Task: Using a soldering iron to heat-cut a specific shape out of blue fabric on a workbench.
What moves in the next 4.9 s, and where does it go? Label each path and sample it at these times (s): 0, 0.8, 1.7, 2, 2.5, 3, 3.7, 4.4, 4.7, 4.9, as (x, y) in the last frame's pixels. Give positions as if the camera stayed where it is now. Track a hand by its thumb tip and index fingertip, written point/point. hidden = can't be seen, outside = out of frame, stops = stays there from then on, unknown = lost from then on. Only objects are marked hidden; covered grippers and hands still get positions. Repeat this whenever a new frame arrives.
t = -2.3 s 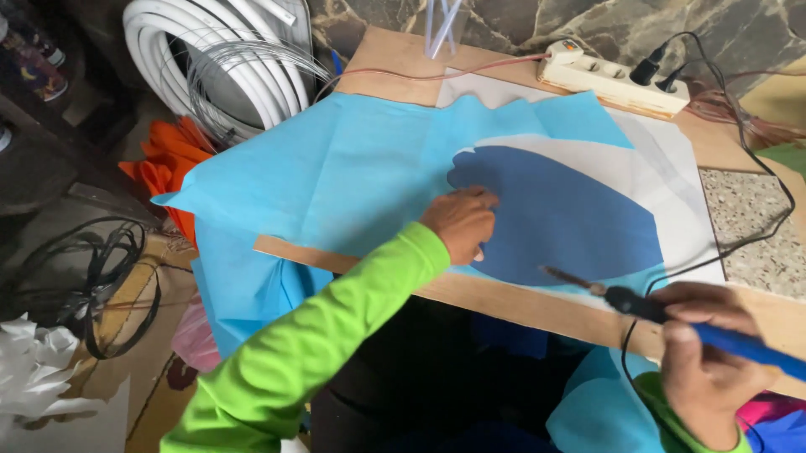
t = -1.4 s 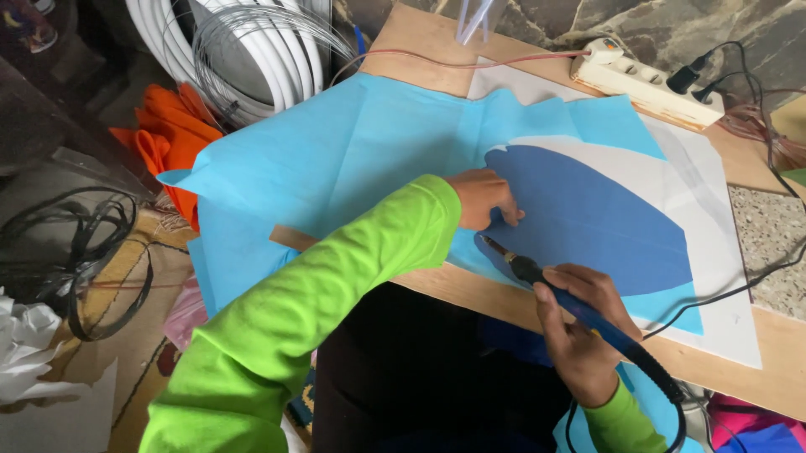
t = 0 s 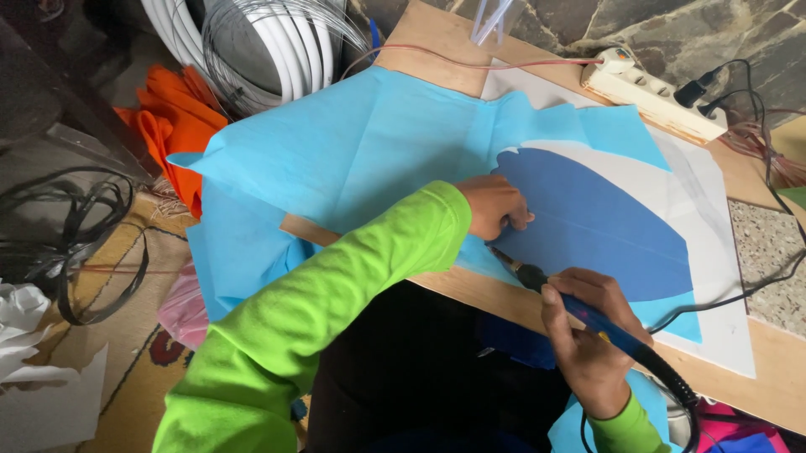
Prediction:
blue soldering iron: (583, 312) (608, 326) (624, 341) (617, 340) (603, 332) (588, 322) (614, 345) (616, 348) (618, 350) (623, 351)
left hand: (496, 215)/(521, 230) (502, 242)/(520, 229) (502, 243)/(522, 246) (503, 243)/(521, 246) (504, 242)/(522, 247) (504, 242)/(521, 246) (505, 251)/(523, 246) (488, 265)/(524, 245) (484, 269)/(525, 245) (482, 269)/(525, 244)
right hand: (549, 287)/(555, 283) (573, 303)/(578, 301) (587, 316)/(595, 313) (581, 316)/(586, 313) (569, 308)/(575, 306) (557, 300)/(564, 298) (580, 319)/(585, 318) (582, 324)/(590, 321) (584, 323)/(590, 320) (591, 326)/(598, 322)

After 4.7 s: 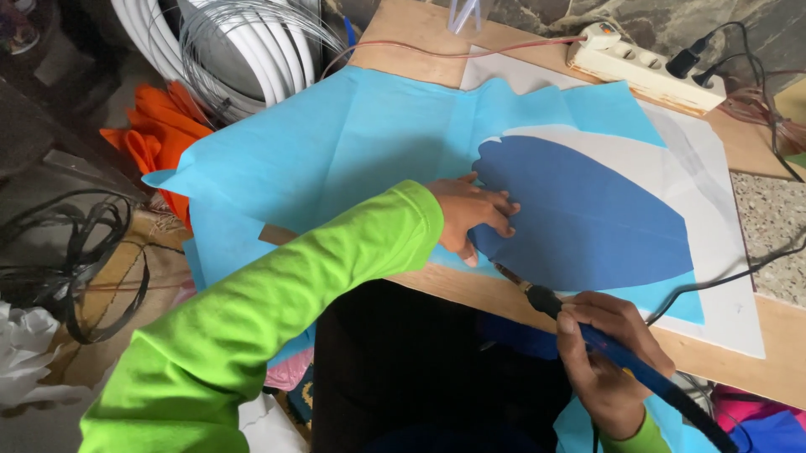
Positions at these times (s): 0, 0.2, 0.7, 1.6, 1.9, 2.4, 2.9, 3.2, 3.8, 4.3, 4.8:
blue soldering iron: (598, 340) (603, 340) (605, 338) (631, 314) (629, 312) (634, 318) (650, 323) (658, 327) (677, 326) (672, 337) (643, 325)
left hand: (470, 262)/(511, 235) (468, 263)/(512, 234) (473, 265)/(512, 234) (495, 232)/(513, 228) (494, 231)/(512, 228) (503, 243)/(510, 229) (502, 243)/(532, 233) (502, 250)/(527, 240) (502, 246)/(522, 240) (502, 241)/(533, 237) (494, 254)/(532, 238)
right hand: (563, 314)/(570, 310) (569, 316)/(578, 312) (571, 314)/(579, 310) (597, 291)/(599, 294) (595, 291)/(597, 291) (599, 294)/(603, 296) (612, 299)/(617, 300) (619, 303)/(622, 305) (637, 302)/(640, 307) (634, 310)/(637, 312) (602, 299)/(608, 301)

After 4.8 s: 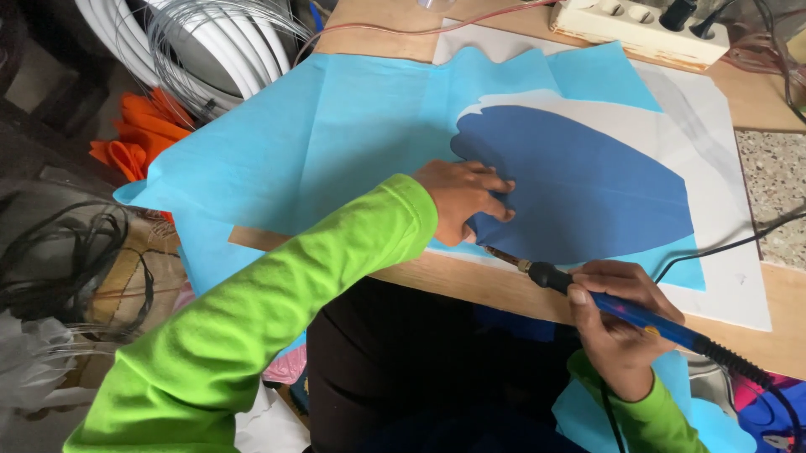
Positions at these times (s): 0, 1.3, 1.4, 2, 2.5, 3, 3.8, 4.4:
blue soldering iron: (616, 306) (651, 313) (656, 314) (654, 308) (652, 308) (659, 309) (677, 315) (647, 310)
left hand: (470, 239)/(510, 219) (462, 246)/(510, 218) (487, 240)/(508, 219) (503, 246)/(527, 207) (502, 246)/(526, 218) stops
right hand: (573, 281)/(579, 282) (609, 286)/(615, 292) (612, 286)/(618, 290) (616, 282)/(619, 287) (613, 283)/(617, 288) (620, 281)/(625, 290) (639, 286)/(639, 297) (604, 281)/(609, 287)

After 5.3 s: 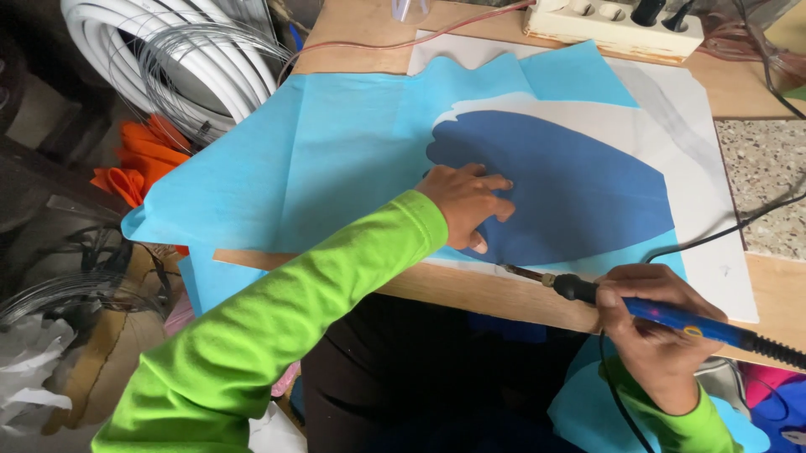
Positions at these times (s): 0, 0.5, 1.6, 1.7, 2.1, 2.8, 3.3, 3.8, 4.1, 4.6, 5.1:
blue soldering iron: (644, 310) (723, 292) (682, 272) (683, 273) (694, 273) (708, 264) (722, 261) (732, 259) (742, 259) (759, 264) (699, 267)
left hand: (481, 249)/(503, 221) (513, 238)/(523, 226) (517, 252)/(530, 223) (517, 252)/(544, 221) (519, 253)/(551, 230) (522, 253)/(548, 233) (521, 253)/(543, 236) (519, 252)/(560, 245) (526, 255)/(559, 244) (525, 255)/(558, 245) (522, 251)/(554, 234)
right hand: (601, 284)/(609, 290) (695, 277)/(697, 273) (646, 260)/(641, 261) (649, 262)/(647, 263) (657, 255)/(654, 266) (670, 245)/(667, 258) (685, 240)/(678, 257) (696, 236)/(687, 247) (703, 235)/(697, 247) (721, 237)/(711, 256) (660, 248)/(658, 259)

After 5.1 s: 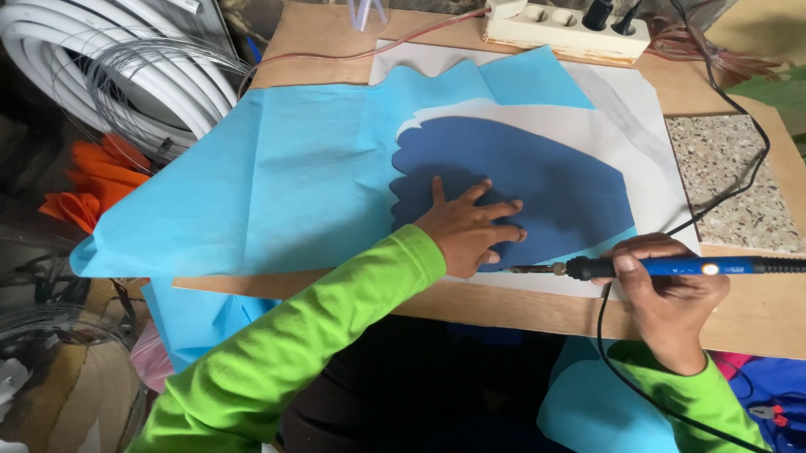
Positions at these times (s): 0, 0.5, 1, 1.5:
blue soldering iron: (655, 266) (653, 259) (668, 253) (684, 252)
right hand: (619, 249)/(618, 259) (618, 244)/(615, 259) (630, 236)/(628, 249) (644, 234)/(644, 247)

